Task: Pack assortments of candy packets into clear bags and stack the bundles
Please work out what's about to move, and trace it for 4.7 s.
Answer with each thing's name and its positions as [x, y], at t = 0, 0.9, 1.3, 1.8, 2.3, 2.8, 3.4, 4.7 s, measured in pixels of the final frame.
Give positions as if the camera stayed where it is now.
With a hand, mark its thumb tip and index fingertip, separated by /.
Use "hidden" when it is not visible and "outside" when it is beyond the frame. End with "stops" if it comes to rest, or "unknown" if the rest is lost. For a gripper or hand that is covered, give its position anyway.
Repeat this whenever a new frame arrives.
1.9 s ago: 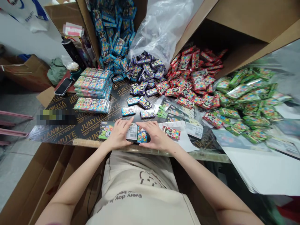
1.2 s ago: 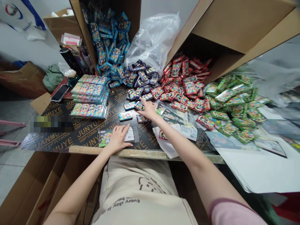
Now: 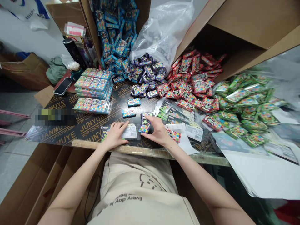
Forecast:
clear bag with printed card: [119, 132] [120, 131] [121, 132] [120, 132] [123, 133] [122, 131] [125, 133] [122, 130]
red candy packet: hidden [181, 88] [148, 129] [144, 131] [142, 133] hidden hidden hidden
green candy packet: hidden hidden hidden hidden hidden hidden [198, 114] [142, 129]
left hand: [127, 140]/[129, 121] [129, 137]/[129, 120] [137, 131]/[136, 126] [138, 133]/[136, 126] [127, 140]/[127, 119] [131, 135]/[127, 119] [146, 137]/[142, 124] [132, 134]/[128, 121]
right hand: [142, 133]/[143, 117] [166, 98]/[173, 86] [155, 127]/[147, 113] [142, 138]/[140, 120] [139, 142]/[137, 121] [187, 111]/[192, 103] [191, 121]/[204, 105] [141, 137]/[139, 119]

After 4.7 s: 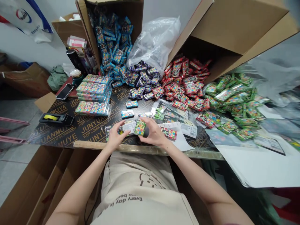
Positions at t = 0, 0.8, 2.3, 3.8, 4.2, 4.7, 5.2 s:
clear bag with printed card: [122, 129] [123, 130] [125, 131] [141, 129] [141, 132] [143, 134] [143, 133]
left hand: [131, 132]/[128, 121] [129, 138]/[126, 119] [124, 139]/[125, 118] [139, 117]/[136, 117] [141, 120]/[139, 121] [144, 124]/[138, 126] [146, 124]/[148, 124]
right hand: [140, 135]/[137, 118] [141, 131]/[141, 114] [141, 140]/[138, 118] [148, 116]/[147, 117] [146, 117]/[146, 120] [150, 123]/[147, 125] [178, 120]/[176, 115]

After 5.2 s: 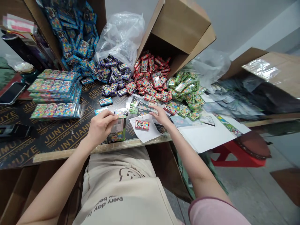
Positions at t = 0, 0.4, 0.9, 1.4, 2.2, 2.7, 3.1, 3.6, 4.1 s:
clear bag with printed card: [116, 128] [116, 127] [116, 127] [114, 129] [115, 127] [116, 127] [114, 128] [108, 124] hidden
left hand: [116, 119]/[119, 119] [115, 118]/[122, 115] [115, 119]/[113, 122] [109, 120]/[109, 122] [111, 119]/[110, 120] [111, 120]/[114, 112] [115, 118]/[113, 115] [99, 126]/[95, 120] unknown
right hand: [149, 111]/[147, 106] [148, 113]/[147, 116] [141, 104]/[142, 106] [108, 119]/[115, 117] [115, 108]/[115, 110] [122, 120]/[123, 99] [146, 112]/[145, 112] [144, 119]/[144, 123] [132, 112]/[135, 101]

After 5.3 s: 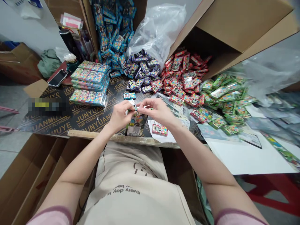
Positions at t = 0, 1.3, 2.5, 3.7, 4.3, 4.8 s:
clear bag with printed card: [137, 122] [90, 96] [86, 92] stops
clear bag with printed card: hidden [168, 113] [134, 122] [128, 138] [130, 123] [137, 112]
left hand: [135, 111]/[134, 113] [96, 101]/[98, 96] [129, 119]/[148, 119] [131, 130]/[124, 139] [130, 124]/[127, 125] [128, 101]/[137, 101]
right hand: [135, 109]/[139, 111] [177, 110]/[177, 108] [137, 121]/[151, 106] [134, 130]/[133, 125] [140, 119]/[137, 111] unknown

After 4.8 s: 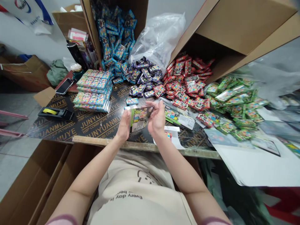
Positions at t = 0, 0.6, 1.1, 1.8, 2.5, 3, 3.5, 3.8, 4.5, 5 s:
clear bag with printed card: [139, 119] [138, 124] [141, 129] [142, 130] [120, 122] [112, 126] [112, 126] [112, 126] [110, 126] [115, 126]
blue candy packet: [131, 109] [131, 109] [131, 109] [131, 109] [131, 109] [131, 116] [133, 122] [135, 124] [135, 130] [137, 125]
left hand: [130, 108]/[139, 107] [134, 109]/[139, 108] [141, 122]/[140, 120] [138, 125]/[145, 123] [107, 117]/[104, 116] [113, 124]/[112, 122] [133, 123]/[130, 128] [134, 128]/[131, 129] [125, 132]/[126, 118] [123, 135]/[125, 114]

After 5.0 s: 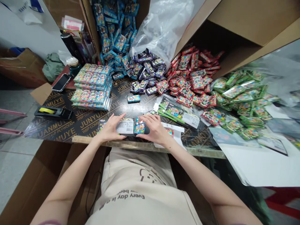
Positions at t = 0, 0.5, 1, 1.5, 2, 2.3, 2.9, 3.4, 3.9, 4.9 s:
clear bag with printed card: [116, 126] [118, 128] [113, 129] [110, 129] [108, 128] [107, 127] [117, 129] [124, 122] [122, 123] [122, 123]
purple candy packet: [151, 114] [151, 114] [152, 115] [143, 117] [145, 120] [146, 118] [143, 128] hidden hidden hidden
red candy packet: [168, 132] [168, 132] [168, 132] [168, 132] [168, 132] [168, 132] [168, 132] [168, 132] [168, 132] [146, 118]
left hand: [125, 135]/[127, 113] [125, 138]/[126, 114] [123, 134]/[125, 118] [122, 136]/[129, 125] [122, 134]/[126, 116] [123, 130]/[124, 110] [131, 137]/[132, 111] [139, 126]/[135, 105] [142, 124]/[136, 105] [139, 121]/[129, 104]
right hand: [137, 135]/[137, 118] [131, 142]/[135, 118] [144, 120]/[152, 103] [148, 122]/[142, 112] [142, 129]/[144, 108] [143, 126]/[145, 105] [138, 139]/[138, 115] [146, 110]/[144, 103] [144, 92]/[148, 86] [148, 127]/[147, 110]

